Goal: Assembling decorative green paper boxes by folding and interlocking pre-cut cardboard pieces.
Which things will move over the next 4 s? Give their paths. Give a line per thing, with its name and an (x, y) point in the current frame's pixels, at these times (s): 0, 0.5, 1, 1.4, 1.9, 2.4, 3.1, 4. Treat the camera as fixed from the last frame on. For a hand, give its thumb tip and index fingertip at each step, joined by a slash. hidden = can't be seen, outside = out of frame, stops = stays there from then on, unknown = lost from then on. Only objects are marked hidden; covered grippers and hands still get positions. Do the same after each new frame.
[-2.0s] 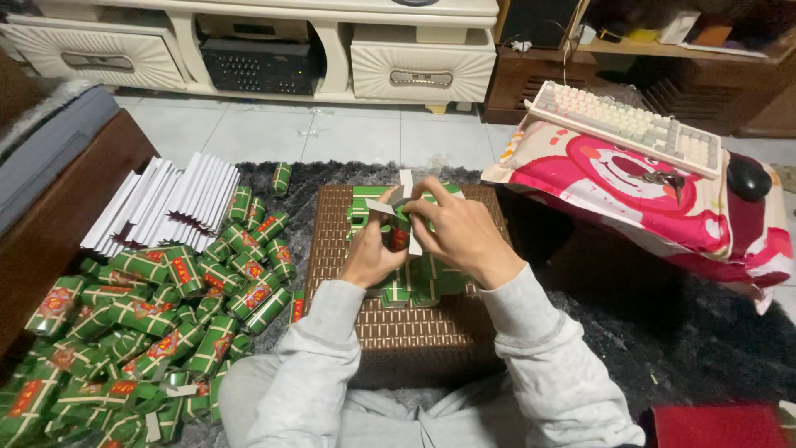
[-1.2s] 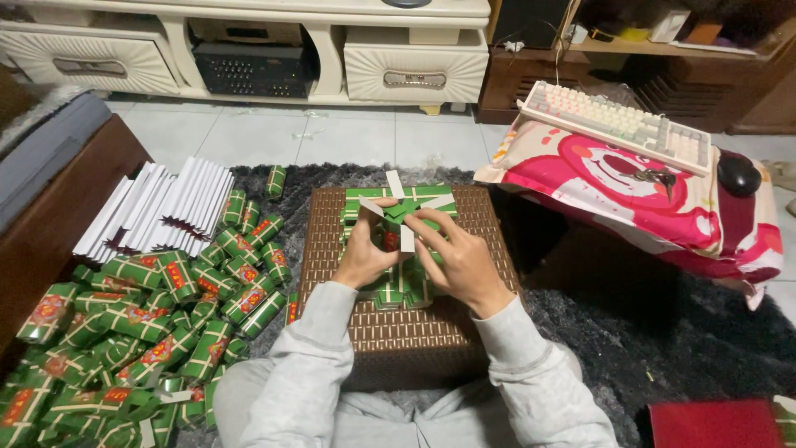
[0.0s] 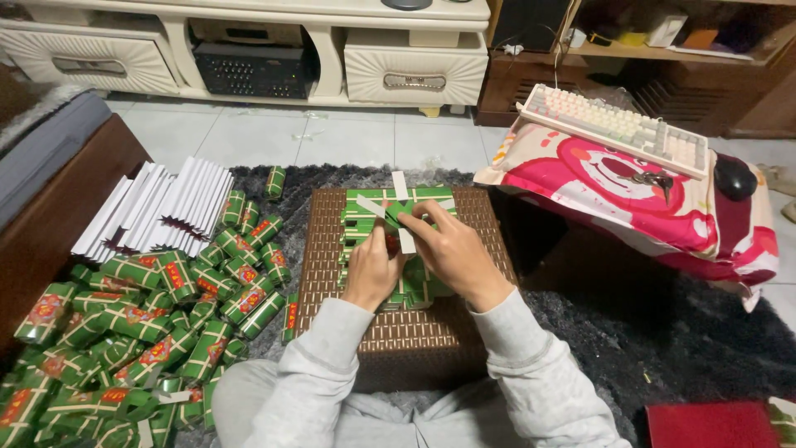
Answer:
left hand: (402, 241)/(393, 228) (404, 247)/(382, 218) (382, 223)/(381, 189) (387, 216)/(381, 184) (391, 217)/(389, 208) (394, 218)/(379, 193) (394, 223)/(400, 214) (391, 215)/(394, 194)
right hand: (417, 229)/(402, 222) (419, 231)/(401, 220) (424, 244)/(403, 216) (455, 227)/(463, 213) (420, 214)/(419, 205) (420, 212)/(421, 201) (410, 213)/(410, 206) (410, 216)/(408, 197)

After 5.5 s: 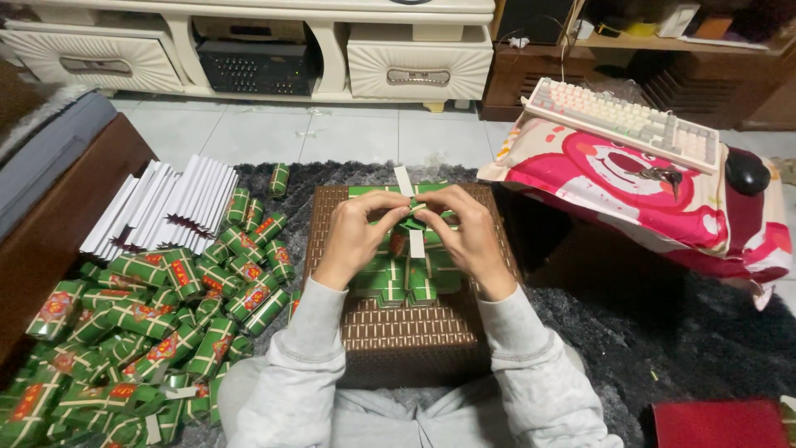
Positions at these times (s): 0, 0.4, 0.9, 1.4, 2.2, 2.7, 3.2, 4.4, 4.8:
green paper box with red label and strip tabs: (407, 225) (409, 226) (410, 225) (403, 225) (415, 197) (417, 221) (430, 213) (418, 232) (417, 233)
left hand: (406, 211)/(412, 205) (410, 218)/(415, 211) (413, 213)/(409, 204) (403, 212)/(390, 202) (404, 183)/(381, 150) (398, 199)/(397, 178) (419, 200)/(407, 168) (413, 214)/(414, 204) (411, 221)/(413, 213)
right hand: (415, 213)/(414, 197) (419, 209)/(419, 192) (418, 212)/(418, 195) (425, 233)/(421, 211) (445, 182)/(452, 157) (425, 223)/(432, 204) (454, 200)/(488, 160) (435, 210)/(434, 197) (434, 208)/(434, 200)

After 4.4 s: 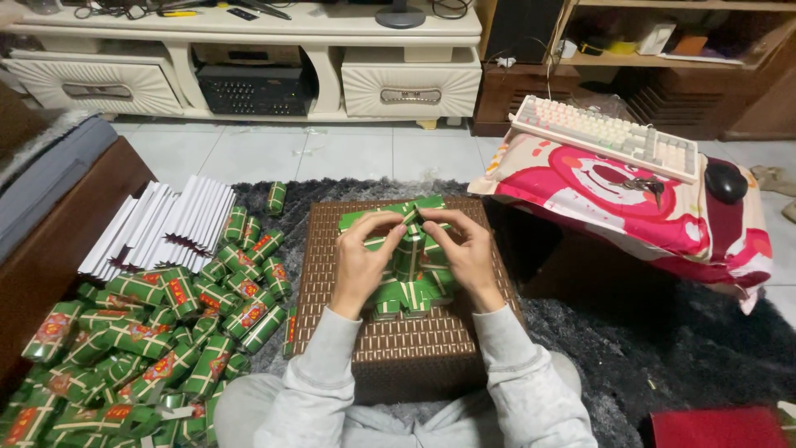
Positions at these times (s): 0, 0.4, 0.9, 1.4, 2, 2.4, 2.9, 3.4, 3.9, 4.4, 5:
left hand: (403, 228)/(404, 218) (402, 234)/(403, 227) (403, 235)/(407, 228) (410, 228)/(406, 183) (407, 231)/(412, 214) (403, 231)/(409, 215) (408, 232)/(410, 214) (408, 235)/(414, 229) (404, 238)/(411, 230) (402, 244)/(410, 239) (408, 248)/(415, 243)
right hand: (425, 223)/(424, 211) (424, 222)/(423, 214) (422, 226)/(416, 217) (418, 234)/(418, 216) (416, 242)/(417, 225) (418, 242)/(418, 226) (421, 243)/(419, 225) (422, 241)/(421, 223) (418, 240)/(415, 223) (420, 240)/(413, 224) (424, 237)/(420, 221)

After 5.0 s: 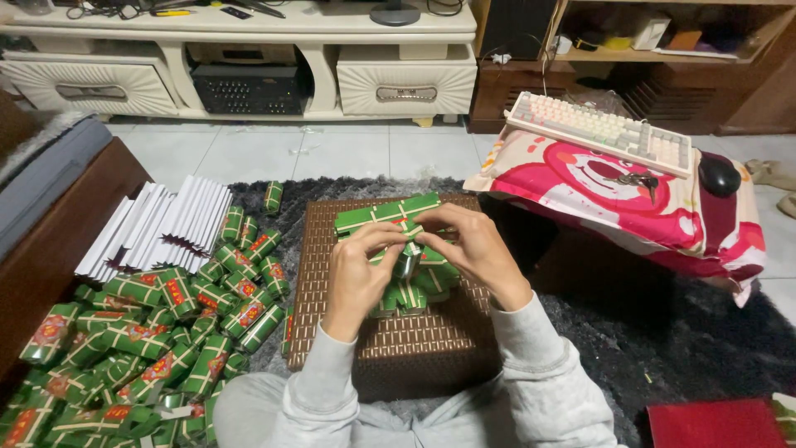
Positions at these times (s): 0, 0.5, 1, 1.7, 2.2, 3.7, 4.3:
green paper box with red label and strip tabs: (405, 255) (402, 247) (403, 240) (383, 221) (402, 227) stops
left hand: (402, 246)/(409, 241) (405, 239)/(399, 218) (399, 232)/(387, 208) (350, 202)/(366, 208) (393, 236)/(389, 202) (404, 247)/(397, 221) (404, 245)/(376, 201)
right hand: (418, 235)/(413, 219) (413, 232)/(412, 211) (400, 264)/(399, 219) (425, 250)/(443, 187) (419, 240)/(420, 215) (413, 246)/(413, 215) (414, 246)/(417, 215)

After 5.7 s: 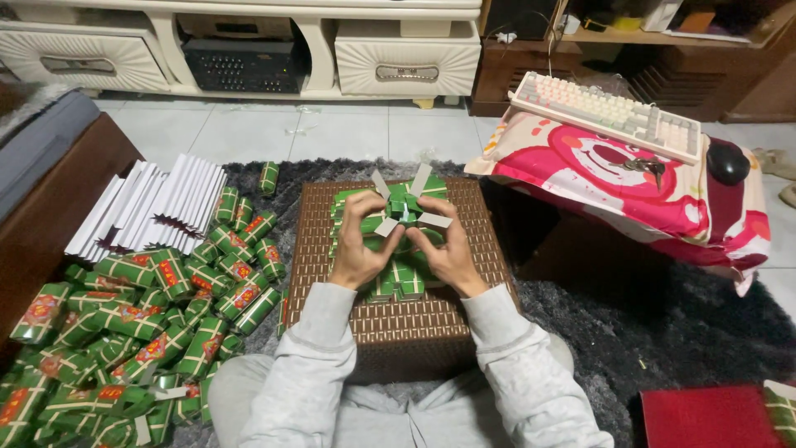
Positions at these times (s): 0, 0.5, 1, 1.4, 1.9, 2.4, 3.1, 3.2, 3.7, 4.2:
left hand: (403, 229)/(389, 204) (405, 232)/(404, 212) (404, 231)/(401, 215) (402, 232)/(390, 201) (391, 229)/(398, 208) (393, 211)/(395, 211) (385, 207)/(387, 193) (383, 209)/(387, 195) (392, 216)/(393, 206) (395, 202)/(398, 197)
right hand: (408, 231)/(420, 201) (408, 232)/(417, 203) (407, 234)/(414, 209) (411, 231)/(417, 208) (420, 224)/(418, 206) (414, 212)/(414, 204) (423, 210)/(414, 194) (429, 210)/(422, 191) (414, 220)/(418, 210) (417, 210)/(416, 201)

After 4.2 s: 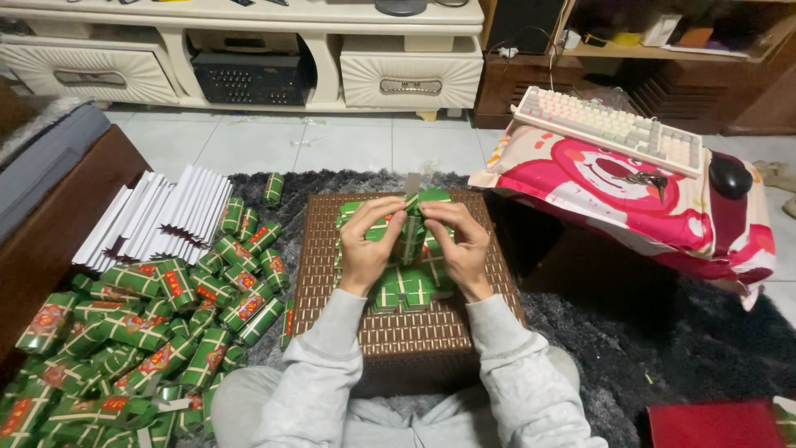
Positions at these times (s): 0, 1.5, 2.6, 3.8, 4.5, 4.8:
green paper box with red label and strip tabs: (409, 233) (409, 228) (397, 208) (393, 205) (399, 210) (399, 209)
left hand: (403, 211)/(407, 206) (410, 230)/(407, 228) (400, 236)/(396, 239) stops
right hand: (425, 219)/(424, 211) (418, 220)/(418, 220) (414, 233)/(413, 235) (417, 239)/(418, 239) (415, 236)/(417, 234) (414, 239)/(415, 233)

